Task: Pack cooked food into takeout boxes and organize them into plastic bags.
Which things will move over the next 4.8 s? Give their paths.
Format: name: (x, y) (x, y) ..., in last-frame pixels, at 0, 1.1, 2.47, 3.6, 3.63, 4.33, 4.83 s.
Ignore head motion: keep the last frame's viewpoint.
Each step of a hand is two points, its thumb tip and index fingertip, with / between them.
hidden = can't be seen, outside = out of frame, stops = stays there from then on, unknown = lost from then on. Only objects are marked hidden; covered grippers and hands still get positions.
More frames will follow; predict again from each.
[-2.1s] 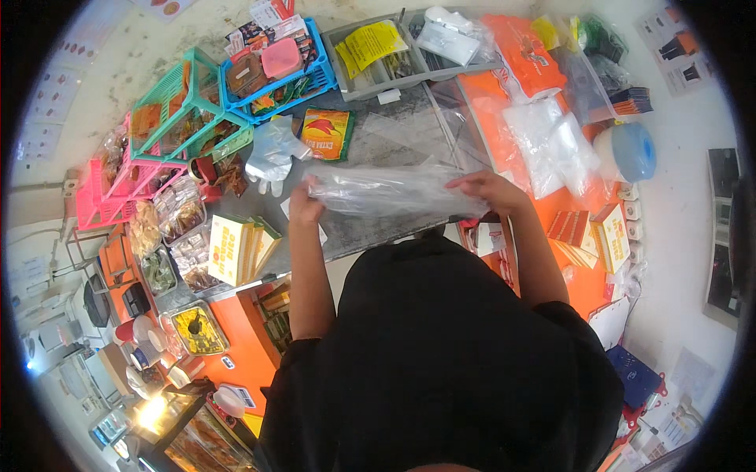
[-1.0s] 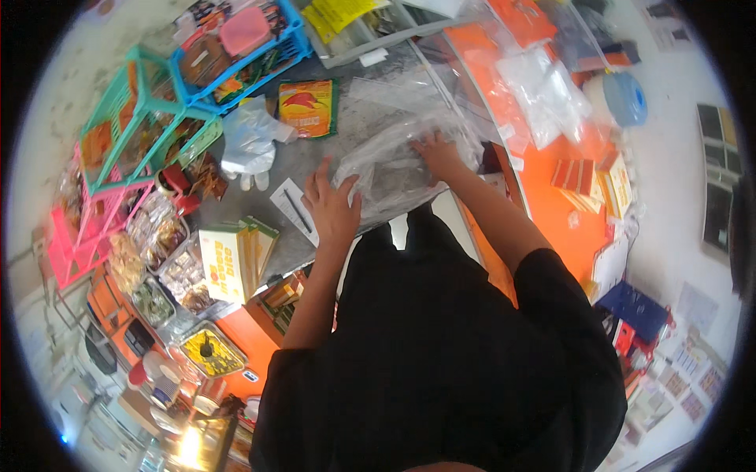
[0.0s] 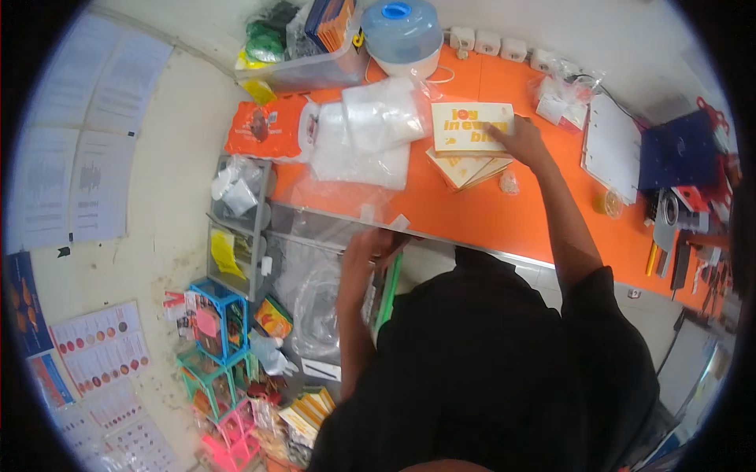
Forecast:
white takeout box with yellow lettering: (472, 127) (342, 316) (324, 314) (318, 316) (318, 314) (310, 319) (310, 319)
white takeout box with yellow lettering: (470, 152) (375, 323) (331, 275) (316, 288) stops
left hand: (375, 242)/(380, 234) (313, 336)/(323, 318) (312, 315)/(298, 321) (296, 322)/(296, 318) (300, 320)/(298, 316) (453, 233)/(449, 227) (473, 169)/(462, 172)
right hand: (490, 129)/(509, 121) (345, 286)/(343, 275) (335, 263)/(335, 252) (347, 325)/(318, 330) (347, 323)/(319, 327) (492, 117)/(498, 110) (458, 151)/(459, 152)

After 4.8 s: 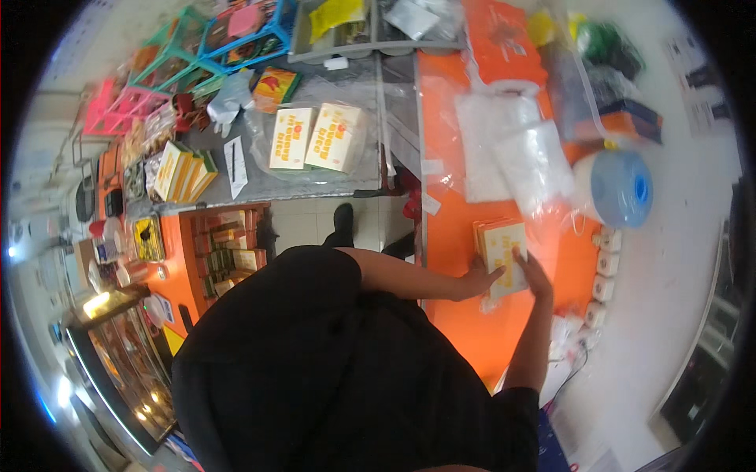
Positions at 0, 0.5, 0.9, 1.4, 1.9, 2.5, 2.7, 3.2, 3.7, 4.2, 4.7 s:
clear plastic bag: (310, 144) (310, 144) (310, 144) (310, 144) (310, 144) (310, 144) (293, 140) (270, 144) (272, 144) (281, 142) (292, 139)
stack of orange-sided takeout boxes: (503, 256) (340, 169) (358, 132) (314, 127) stops
stack of white and yellow takeout boxes: (177, 172) (177, 172) (177, 172) (177, 172) (184, 148) (262, 188) (277, 192) (280, 139) (288, 132) (255, 127) (258, 125)
left hand: (500, 265)/(492, 251) (334, 176)/(329, 176) (340, 136)/(337, 139) (159, 207)/(165, 202) (166, 155)/(176, 147) (243, 137)/(270, 133) (267, 149)/(284, 146) (243, 163)/(252, 161) (249, 186)/(260, 180) (260, 125)/(268, 119) (277, 119)/(286, 108)
right hand: (516, 249)/(511, 246) (350, 163)/(363, 154) (369, 135)/(387, 143) (181, 146)/(193, 128) (196, 148)/(221, 125) (273, 233)/(299, 217) (281, 222)/(298, 206) (282, 161)/(305, 154) (289, 155)/(318, 161) (258, 151)/(261, 121) (262, 152)/(266, 118)

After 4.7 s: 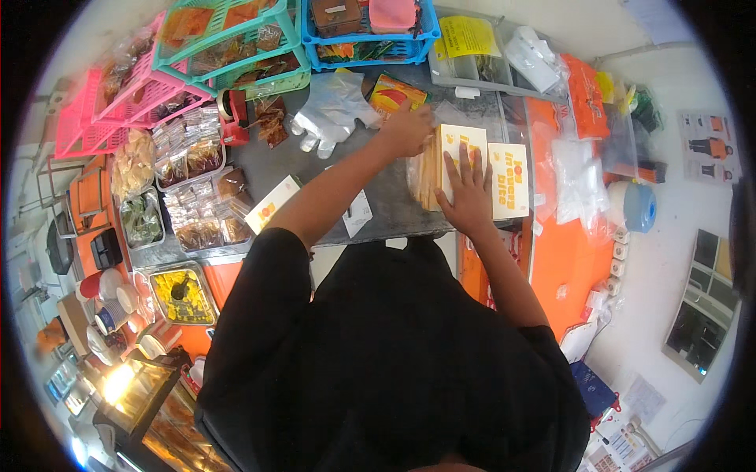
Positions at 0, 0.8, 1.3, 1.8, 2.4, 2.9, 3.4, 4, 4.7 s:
clear plastic bag: (419, 165) (422, 173) (451, 201) (473, 186) (482, 178) (474, 175) (487, 176) (498, 165) (470, 165)
stack of white and yellow takeout boxes: (459, 165) (448, 175) stops
left hand: (417, 144)/(428, 133) (418, 213)/(434, 208) (449, 229)/(453, 210) (500, 208)/(513, 200) (496, 213)/(502, 205) (496, 210)/(501, 204) (497, 209)/(501, 205) (511, 209)/(518, 193) (412, 167)/(406, 168)
right hand: (440, 190)/(449, 153) (517, 194)/(514, 188) (490, 200)/(495, 192) (488, 204)/(486, 207) (498, 181)/(493, 182) (485, 195)/(488, 187) (491, 198)/(494, 199) (514, 162)/(523, 152) (472, 211)/(462, 179)

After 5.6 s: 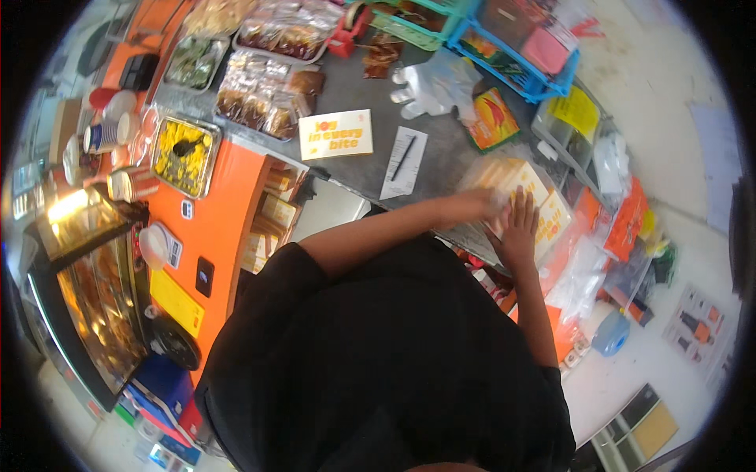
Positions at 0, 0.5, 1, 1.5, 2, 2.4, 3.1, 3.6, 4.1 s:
clear plastic bag: (502, 198) (516, 198) (498, 207) (483, 219) (508, 203) (497, 218) stops
green-sided white takeout box: (335, 135) (335, 135) (335, 135) (407, 128) (525, 209) (525, 223) stops
bundle of disposable plastic gloves: (612, 165) (612, 165) (612, 165) (612, 165) (612, 165) (609, 158) (651, 177) (629, 238) (625, 232)
left hand: (499, 220)/(505, 214) (553, 189)/(558, 187) (530, 262)/(541, 249) (481, 197)/(490, 199) (521, 212)/(527, 197) (489, 143)/(485, 123) (608, 165)/(614, 154) (646, 238)/(645, 227) (659, 246)/(673, 241)
right hand: (488, 227)/(510, 193) (492, 228)/(509, 205) (388, 156)/(382, 119) (423, 165)/(415, 112) (507, 233)/(533, 202) (615, 157)/(620, 156) (672, 192)/(669, 176) (639, 254)/(633, 222) (643, 251)/(639, 234)

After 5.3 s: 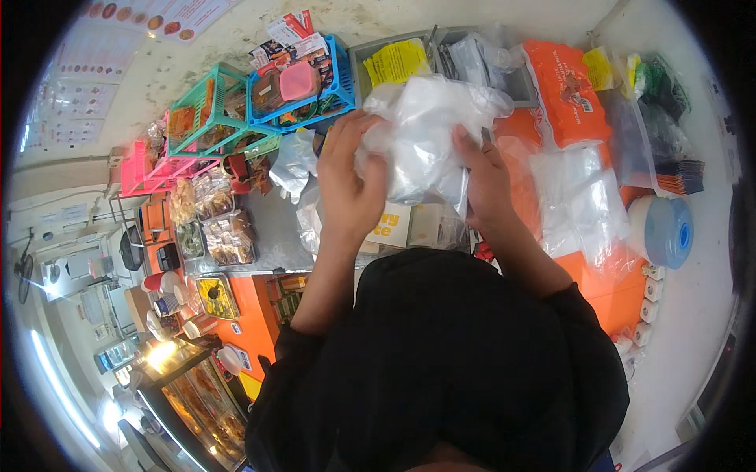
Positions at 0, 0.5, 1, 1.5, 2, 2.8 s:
bundle of disposable plastic gloves: (431, 139) (417, 140) (423, 149) (431, 142) (430, 135) (460, 50)
clear disposable plastic glove: hidden hidden (381, 133) (379, 119) (368, 110) (337, 135)
left hand: (378, 144)/(372, 130) (363, 132)/(367, 127) (392, 149)/(378, 136) (381, 139)/(385, 134) (351, 121)/(362, 123) (307, 144)/(295, 140)
right hand: (458, 133)/(442, 127) (460, 132)/(439, 126) (450, 138)/(436, 130) (439, 145)/(436, 131) (446, 134)/(441, 125) (422, 65)/(425, 55)

